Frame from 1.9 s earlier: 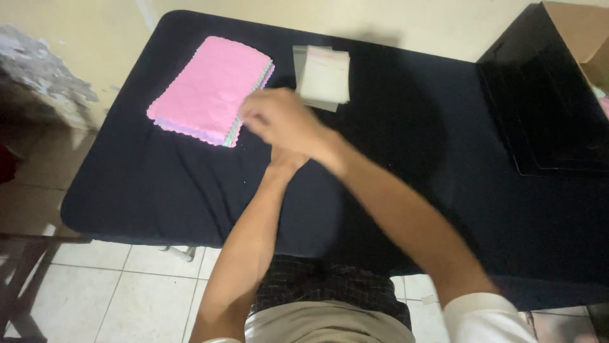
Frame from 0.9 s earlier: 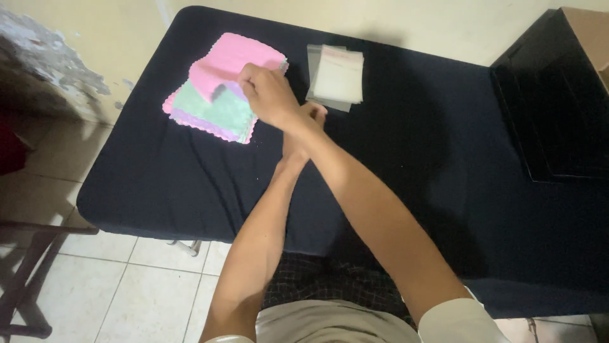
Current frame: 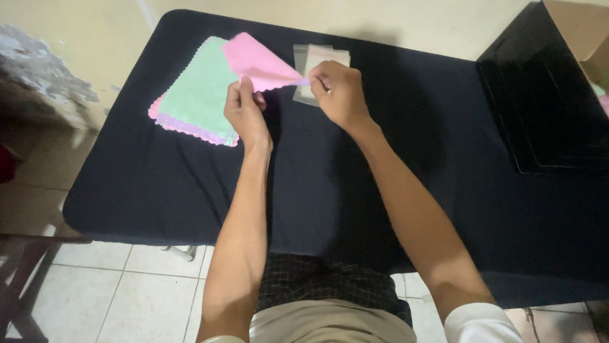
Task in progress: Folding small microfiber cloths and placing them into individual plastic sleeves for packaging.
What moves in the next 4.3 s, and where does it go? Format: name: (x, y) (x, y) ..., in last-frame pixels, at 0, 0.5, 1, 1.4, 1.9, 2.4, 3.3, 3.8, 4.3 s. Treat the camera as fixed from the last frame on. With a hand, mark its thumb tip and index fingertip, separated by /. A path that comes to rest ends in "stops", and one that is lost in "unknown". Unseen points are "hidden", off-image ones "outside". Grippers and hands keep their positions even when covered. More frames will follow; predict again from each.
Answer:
pink and lilac microfiber cloth: (259, 65) (293, 85) (346, 127) (365, 163) (329, 160) stops
left hand: (245, 79)/(253, 98) (296, 75)/(297, 88) (341, 109)/(331, 61) (288, 157)/(296, 157) (282, 126)/(294, 112) (320, 159)/(307, 137) (317, 157)/(303, 134) (321, 160)/(314, 137) (322, 158)/(313, 137)
right hand: (313, 76)/(312, 83) (332, 103)/(322, 85) (347, 87)/(345, 89) (420, 115)/(410, 129) (390, 139)/(392, 138) (330, 162)/(326, 144) (377, 156)/(383, 129) (317, 149)/(320, 134) (350, 159)/(354, 135)

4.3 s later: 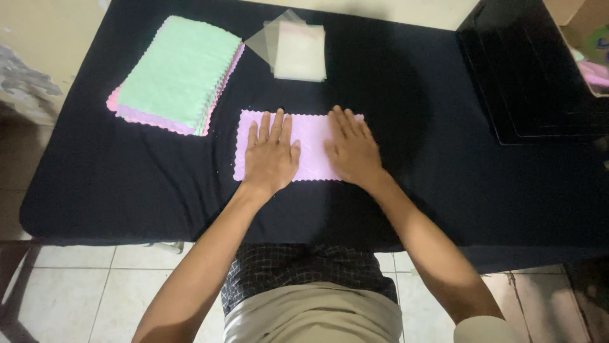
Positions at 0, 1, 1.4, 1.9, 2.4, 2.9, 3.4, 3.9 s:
left hand: (297, 142)/(287, 120) (333, 141)/(315, 119) (273, 134)/(257, 111) (270, 137)/(256, 112) (270, 133)/(256, 110) (271, 134)/(256, 111) (342, 143)/(329, 121) (294, 137)/(280, 117)
right hand: (328, 140)/(331, 116) (336, 142)/(341, 115) (336, 141)/(341, 116) (276, 130)/(280, 107) (292, 143)/(293, 120) (337, 142)/(342, 117) stops

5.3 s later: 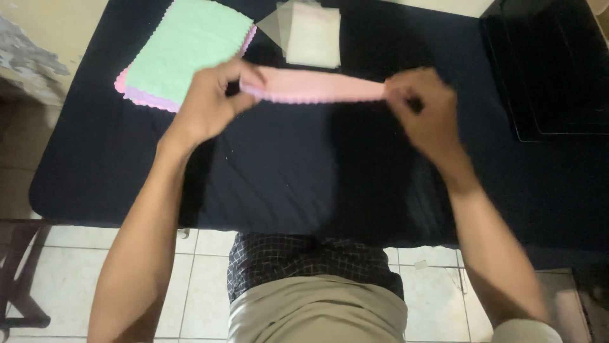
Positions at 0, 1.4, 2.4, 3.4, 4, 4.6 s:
pink and lilac microfiber cloth: (319, 86) (310, 134) stops
left hand: (260, 99)/(261, 91) (294, 131)/(283, 105) (296, 131)/(282, 106) (300, 121)/(286, 100) (289, 124)/(276, 98) (287, 123)/(275, 99)
right hand: (387, 95)/(387, 88) (306, 133)/(295, 109) (348, 130)/(352, 103) (348, 131)/(352, 104) (296, 114)/(289, 93) (325, 130)/(324, 108)

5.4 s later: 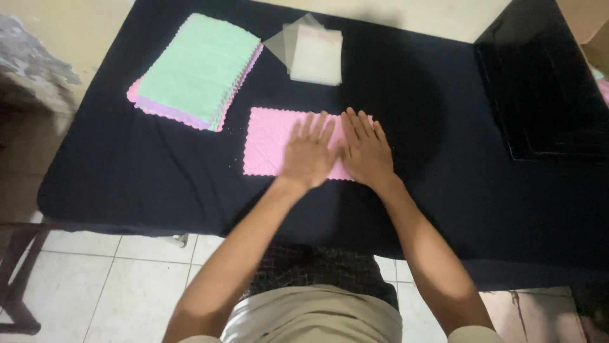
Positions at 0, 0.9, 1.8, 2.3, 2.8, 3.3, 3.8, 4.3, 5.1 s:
pink and lilac microfiber cloth: (312, 145) (311, 145) (299, 142) (296, 142) (293, 142) (293, 143) (292, 143) stops
left hand: (342, 148)/(333, 120) (290, 133)/(276, 111) (314, 116)/(311, 96) (305, 116)/(302, 103) (295, 116)/(294, 99) (297, 116)/(298, 102) (327, 141)/(329, 133) (332, 149)/(334, 118) (338, 201)/(328, 172)
right hand: (342, 144)/(344, 118) (359, 142)/(364, 138) (324, 175)/(331, 163) (305, 175)/(305, 174) (301, 172)/(299, 174) (301, 175)/(302, 176) (308, 177)/(306, 178) (310, 189)/(307, 178) (312, 156)/(294, 140)

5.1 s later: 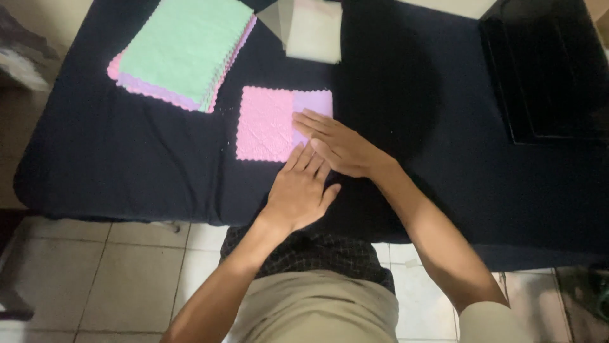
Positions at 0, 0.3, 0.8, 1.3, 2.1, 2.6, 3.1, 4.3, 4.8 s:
pink and lilac microfiber cloth: (285, 126) (285, 126) (285, 126) (285, 126) (285, 126) (291, 131) (292, 129) (314, 129) (315, 130)
left hand: (340, 189)/(329, 158) (340, 190)/(331, 156) (341, 188)/(332, 152) (342, 73)/(339, 97) (343, 87)/(337, 106) (266, 93)/(269, 86) (265, 85)/(266, 79) (322, 95)/(326, 96) (321, 91)/(329, 99)
right hand: (314, 141)/(294, 124) (312, 124)/(291, 109) (309, 106)/(289, 86) (320, 147)/(296, 125) (324, 201)/(294, 170) (275, 159)/(268, 155) (250, 154)/(252, 151) (330, 157)/(324, 159) (334, 158)/(330, 158)

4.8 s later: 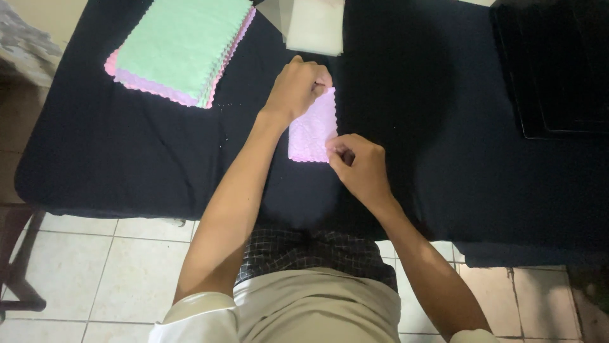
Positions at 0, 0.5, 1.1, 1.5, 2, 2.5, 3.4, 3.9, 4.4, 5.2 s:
left hand: (320, 82)/(328, 91) (308, 96)/(317, 95) (322, 141)/(329, 109) (326, 183)/(319, 146) (327, 187)/(317, 150) (325, 186)/(318, 149) (327, 82)/(323, 102) (311, 114)/(309, 110) (287, 151)/(297, 146) (299, 149)/(302, 131)
right hand: (332, 153)/(328, 153) (332, 152)/(327, 144) (321, 169)/(318, 161) (314, 141)/(302, 120) (304, 124)/(282, 107) (311, 105)/(287, 86) (306, 170)/(279, 146) (310, 162)/(304, 151) (308, 154)/(312, 155) (323, 132)/(320, 129)

